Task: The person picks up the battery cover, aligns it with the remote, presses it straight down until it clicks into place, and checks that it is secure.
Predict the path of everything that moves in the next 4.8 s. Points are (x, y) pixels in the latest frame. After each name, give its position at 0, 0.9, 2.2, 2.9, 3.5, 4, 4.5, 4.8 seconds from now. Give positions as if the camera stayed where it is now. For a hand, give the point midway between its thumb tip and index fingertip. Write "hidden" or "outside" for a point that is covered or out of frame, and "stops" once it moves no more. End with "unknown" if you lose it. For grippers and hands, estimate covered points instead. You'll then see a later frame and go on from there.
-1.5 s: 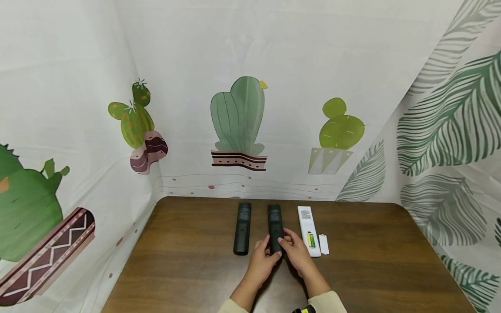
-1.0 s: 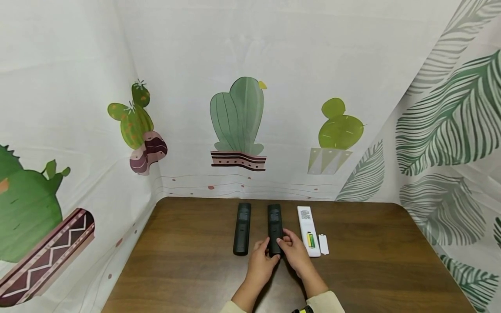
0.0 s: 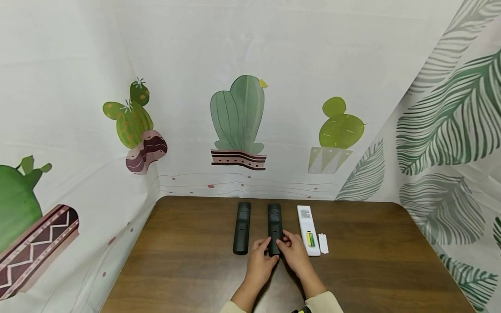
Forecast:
left hand: (276, 248) (276, 248) (274, 248) (280, 242) (289, 246) (295, 250) (299, 254) (301, 256)
right hand: (282, 237) (283, 238) (284, 240) (297, 235) (311, 234) (319, 235) (323, 238) (324, 240)

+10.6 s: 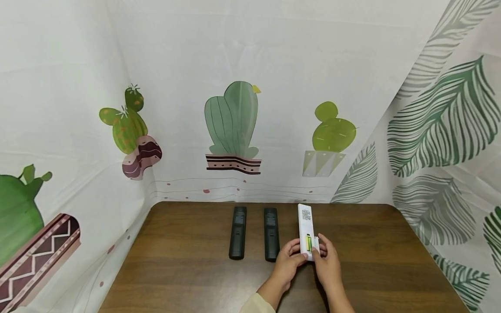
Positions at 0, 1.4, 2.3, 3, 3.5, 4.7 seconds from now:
white remote control: (307, 231) (291, 227) (285, 226) (278, 225) stops
white battery cover: (315, 243) (301, 239) (296, 238) (290, 237) (286, 237) (280, 238)
left hand: (307, 249) (292, 245) (285, 244) (277, 242) stops
right hand: (319, 243) (305, 239) (299, 239) (294, 236) (289, 233) (283, 235)

